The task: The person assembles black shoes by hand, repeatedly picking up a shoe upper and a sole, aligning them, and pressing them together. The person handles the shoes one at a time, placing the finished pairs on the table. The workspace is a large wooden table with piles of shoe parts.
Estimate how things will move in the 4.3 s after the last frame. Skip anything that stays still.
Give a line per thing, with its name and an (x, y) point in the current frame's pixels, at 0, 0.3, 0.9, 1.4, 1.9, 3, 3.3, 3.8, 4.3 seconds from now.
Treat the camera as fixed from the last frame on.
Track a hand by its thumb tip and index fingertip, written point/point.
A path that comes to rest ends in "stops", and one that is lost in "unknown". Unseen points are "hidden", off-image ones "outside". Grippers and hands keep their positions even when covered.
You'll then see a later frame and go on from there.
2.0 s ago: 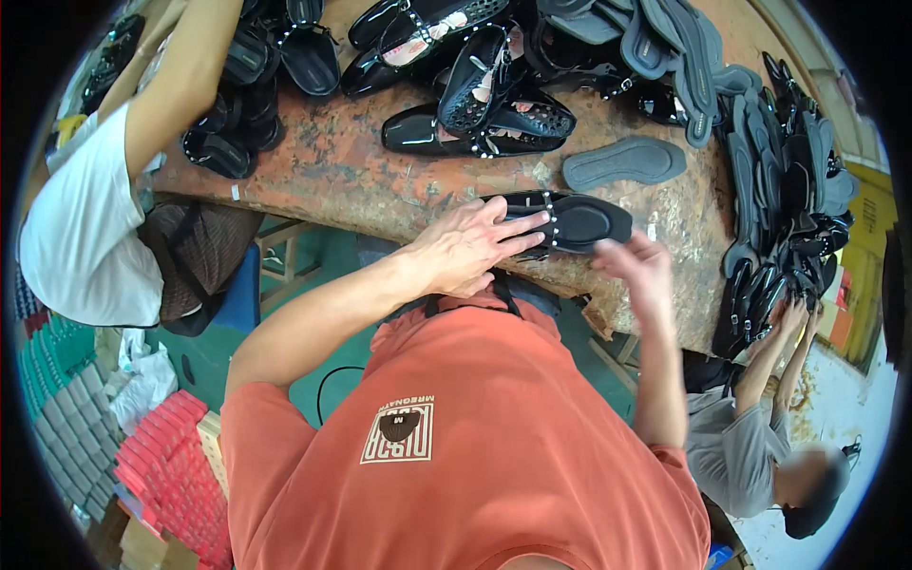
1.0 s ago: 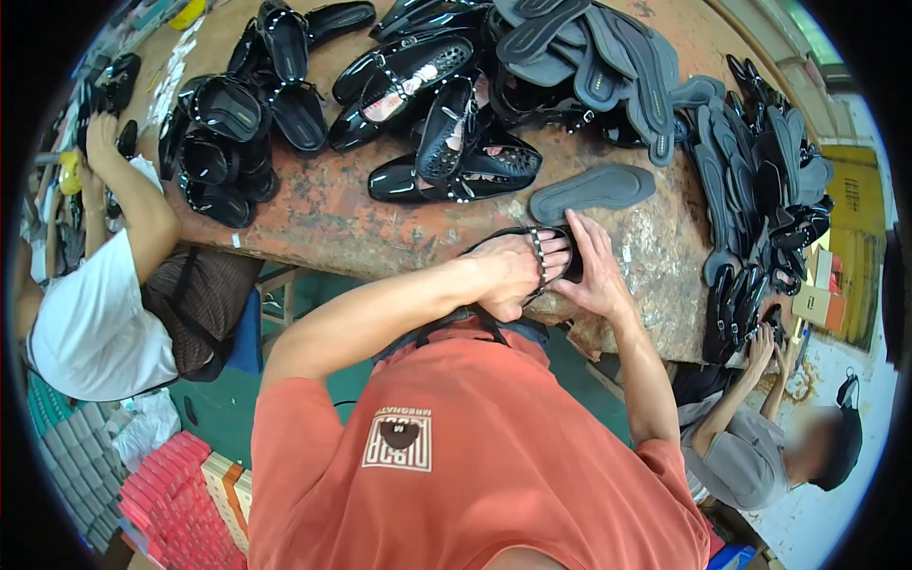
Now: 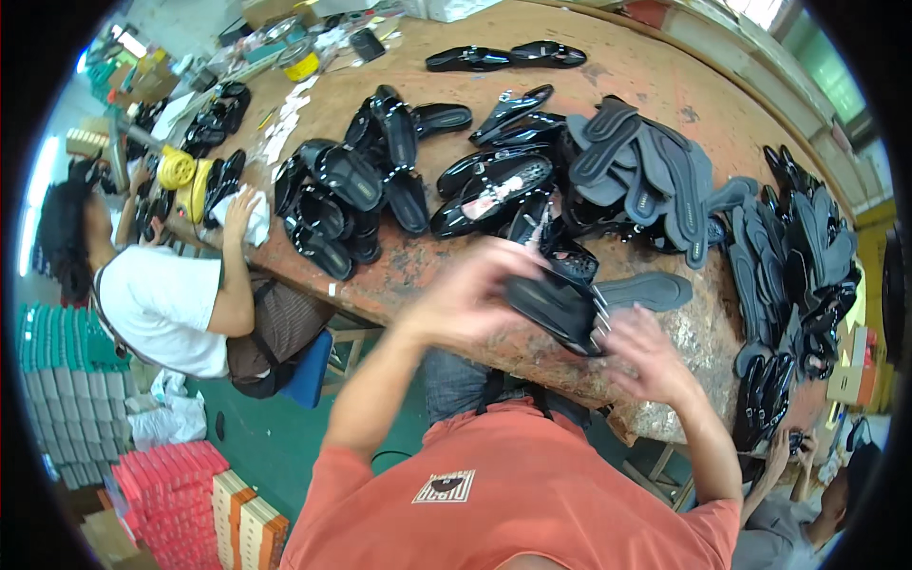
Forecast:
black patent studded shoe: (559, 308) (340, 112) (362, 131) (362, 131) (362, 131) hidden hidden hidden hidden
black patent studded shoe: (530, 225) (530, 225) (502, 271) (560, 336) (560, 340) (568, 341) stops
dark grey insole: (550, 304) (339, 117) hidden hidden hidden hidden hidden hidden hidden
dark grey insole: (641, 294) (637, 291) (633, 333) (631, 352) (561, 341) (581, 341) (583, 340) (580, 339) (576, 345)
left hand: (523, 316)/(534, 279) (358, 142)/(335, 143) (461, 286)/(460, 287) (519, 336)/(498, 315) (519, 355)/(501, 323) (514, 374)/(565, 348) (514, 369)/(563, 349) (517, 365)/(560, 354) (548, 383)/(594, 348)
right hand: (622, 373)/(611, 335) (627, 314)/(624, 272) (626, 360)/(651, 335) (646, 376)/(645, 357) (569, 356)/(563, 343) (592, 359)/(598, 353) (578, 360)/(589, 354) (581, 357)/(583, 351) (589, 372)/(614, 307)

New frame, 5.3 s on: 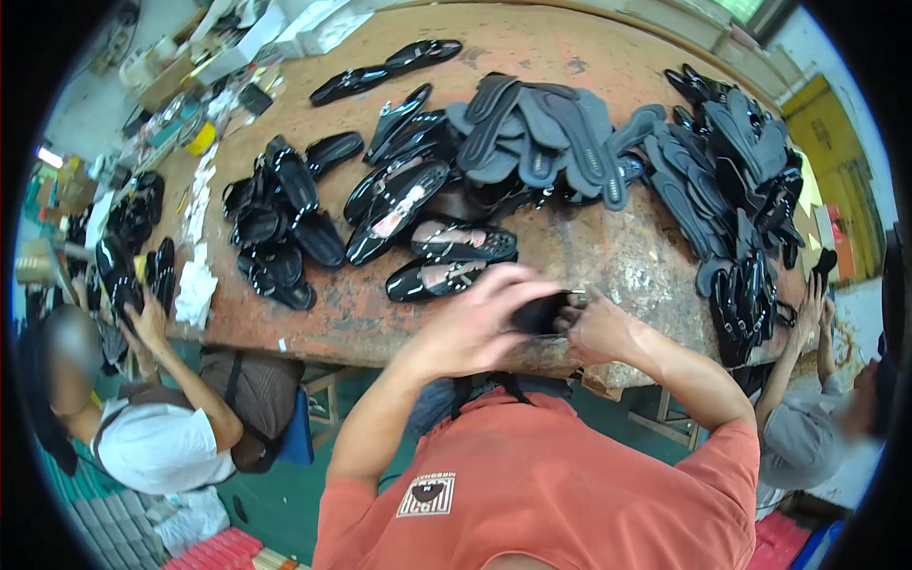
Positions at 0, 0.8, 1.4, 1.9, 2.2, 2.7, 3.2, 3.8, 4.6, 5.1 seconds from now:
black patent studded shoe: (544, 312) (246, 187) stops
black patent studded shoe: (439, 278) (439, 278) (439, 278) (439, 278) (439, 278) (439, 278) (453, 274) (396, 335) (511, 323) (512, 325)
dark grey insole: (489, 97) (489, 97) (492, 81) (476, 126) (495, 140) (610, 240) (561, 322) (567, 310) (522, 322) (510, 325)
dark grey insole: (484, 135) (484, 135) (473, 148) (474, 150) (478, 160) (484, 152) stops
left hand: (520, 342)/(548, 293) (441, 237)/(435, 218) (467, 125)/(439, 91) (484, 165)/(472, 148) (497, 173)/(482, 153) (454, 244)/(445, 236) (464, 291)/(446, 266) (385, 350)/(366, 328) (463, 355)/(441, 334) (464, 353)/(449, 339)
right hand: (572, 341)/(552, 321) (560, 95)/(543, 81) (520, 129)/(497, 123) (502, 117)/(467, 108) (488, 99)/(477, 94) (629, 243)/(618, 226) (582, 350)/(585, 320) (572, 339)/(586, 312) (548, 331)/(530, 322) (523, 335)/(506, 328)

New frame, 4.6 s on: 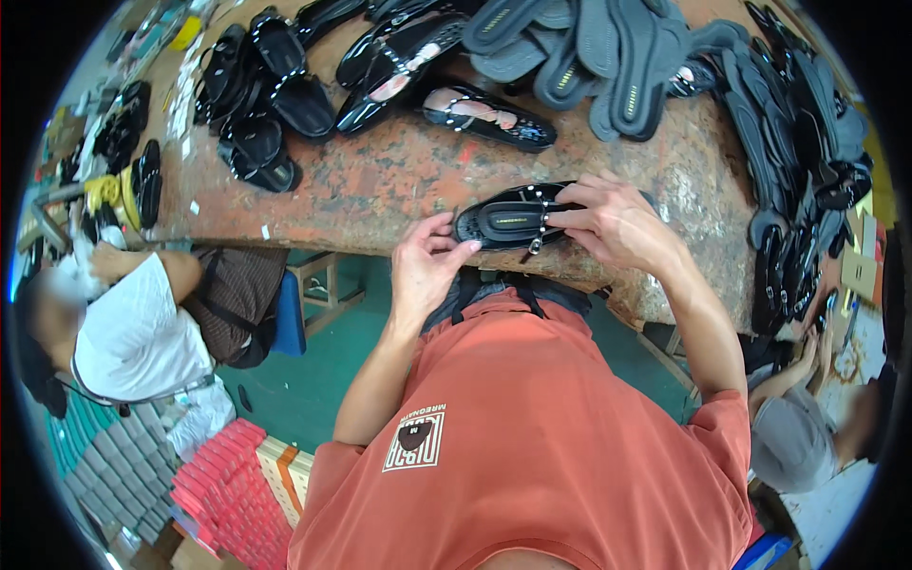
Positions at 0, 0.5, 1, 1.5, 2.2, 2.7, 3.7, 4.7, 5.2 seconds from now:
black patent studded shoe: (534, 217) (535, 218) (536, 220) (556, 214) (557, 220) (530, 207) (439, 204) (289, 76) (289, 76)
black patent studded shoe: (487, 117) (487, 117) (487, 117) (487, 117) (487, 117) (487, 117) (487, 117) (487, 117) (480, 152)
dark grey insole: (549, 218) (534, 219) (544, 216) (559, 215) (561, 220) (521, 206) (418, 210) (298, 87) (298, 87)
dark grey insole: (637, 68) (637, 68) (637, 68) (637, 68) (637, 68) (637, 68) (637, 68) (711, 131) (700, 224)
left hand: (473, 247)/(449, 219) (474, 245)/(458, 226) (503, 276)/(515, 234) (500, 267)/(533, 232) (553, 264)/(586, 220) (492, 235)/(493, 166) (390, 241)/(366, 232) (580, 59)/(628, 11) (477, 191)/(477, 180)
right hand: (578, 235)/(558, 220) (547, 234)/(528, 222) (560, 233)/(544, 198) (562, 238)/(565, 208) (585, 248)/(596, 164) (581, 250)/(582, 199) (660, 137)/(668, 109) (715, 134)/(719, 104) (684, 228)/(684, 208)

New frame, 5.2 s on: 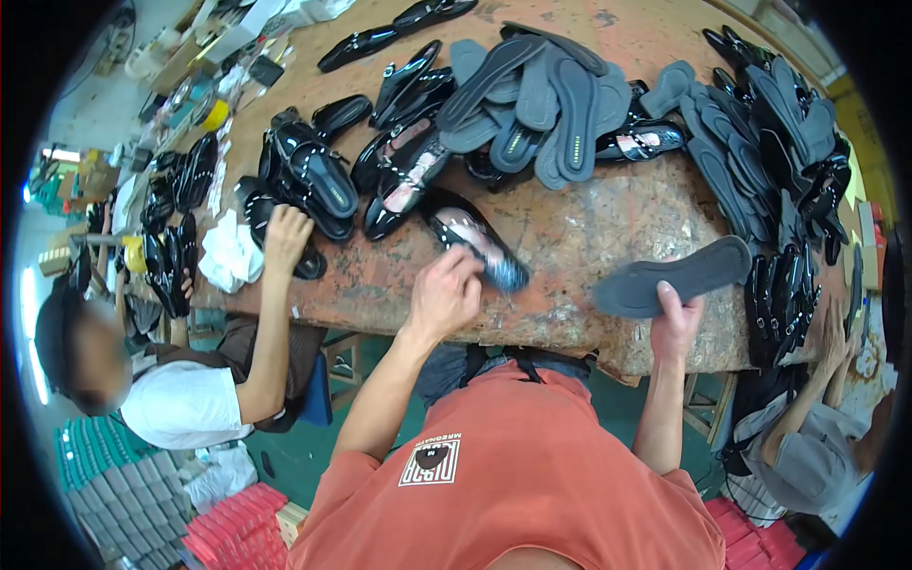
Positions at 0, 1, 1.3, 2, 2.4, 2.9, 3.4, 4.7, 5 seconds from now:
black patent studded shoe: (475, 242) (532, 279) (529, 289) (527, 283) (532, 284) (550, 281) (551, 279) (585, 274) (269, 171)
dark grey insole: (673, 278) (561, 271) (530, 288) (526, 284) (530, 282) (546, 277) (542, 277) (572, 277) (266, 182)
left hand: (473, 277)/(473, 267) (492, 308)/(469, 303) (495, 317)/(456, 304) (477, 301)/(459, 288) (492, 312)/(489, 279) (493, 338)/(531, 296) (508, 332)/(537, 298) (532, 261)/(544, 227) (252, 235)/(251, 226)
right hand: (661, 284)/(660, 266) (581, 290)/(563, 275) (544, 302)/(529, 291) (538, 298)/(525, 289) (543, 299)/(524, 280) (558, 290)/(565, 265) (551, 289)/(552, 277) (600, 332)/(589, 301) (542, 80)/(511, 58)

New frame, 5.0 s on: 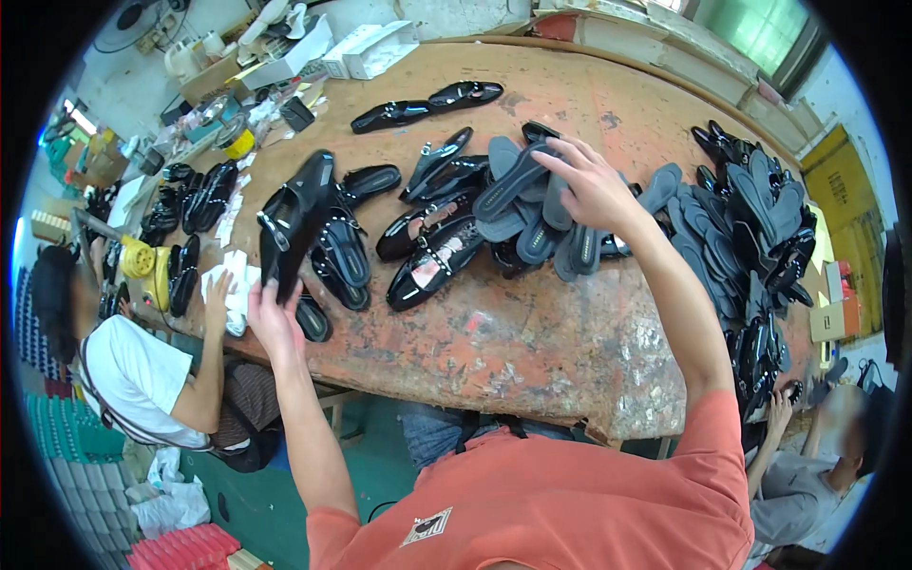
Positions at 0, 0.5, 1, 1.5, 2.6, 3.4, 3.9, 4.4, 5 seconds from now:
black patent studded shoe: (296, 221) (285, 251) (285, 251) (285, 251) (285, 251) (285, 251) (285, 251) (285, 251) hidden
black patent studded shoe: (436, 265) (436, 265) (443, 259) (492, 351) (514, 363) (525, 362) (533, 356) (524, 358) (519, 359)
dark grey insole: (514, 180) (513, 183) (640, 310) (596, 338) (515, 362) (528, 357) (518, 368) (523, 355) (521, 358)
left hand: (273, 279)/(271, 270) (590, 264)/(581, 214) (435, 239)/(424, 228) (476, 387)/(472, 394) (457, 376)/(450, 362) (494, 401)/(495, 368) (494, 404)/(517, 379) (494, 403)/(520, 373) (540, 399)/(546, 352)
right hand: (562, 185)/(541, 164) (548, 162)/(526, 154) (622, 313)/(639, 304) (594, 366)/(611, 348) (524, 376)/(513, 367) (535, 374)/(523, 360) (538, 383)/(532, 367) (543, 377)/(540, 358) (550, 377)/(552, 302)

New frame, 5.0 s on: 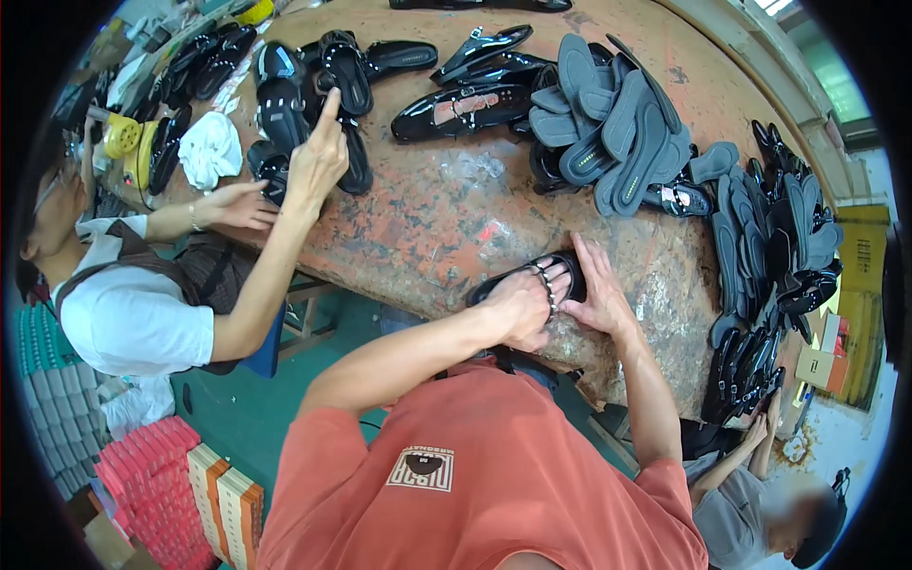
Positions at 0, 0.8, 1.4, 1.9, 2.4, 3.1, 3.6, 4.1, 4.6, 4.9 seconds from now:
black patent studded shoe: (527, 285) (607, 324) (289, 155) stops
black patent studded shoe: (462, 111) (462, 111) (462, 111) (462, 111) (458, 111) (468, 231) (538, 297) (527, 299) (525, 302) (533, 304)
dark grey insole: (530, 285) (391, 213) (292, 169) stops
dark grey insole: (644, 78) (644, 78) (634, 71) (696, 104) (655, 302) (618, 296) (564, 299) (531, 298) (531, 302) (539, 302)
left hand: (538, 335)/(557, 285) (623, 303)/(656, 272) (392, 148)/(364, 114) (626, 171)/(640, 137) (482, 90)/(474, 66) (428, 237)/(413, 211) (486, 258)/(488, 249) (456, 291)/(465, 277) (476, 299)/(468, 284) (483, 302)/(470, 291)
right hand: (553, 314)/(577, 233) (579, 316)/(571, 290) (638, 88)/(660, 90) (707, 108)/(702, 115) (671, 303)/(669, 288) (605, 328)/(627, 305) (562, 321)/(555, 303) (532, 314)/(525, 301) (529, 315)/(517, 301) (539, 320)/(529, 300)

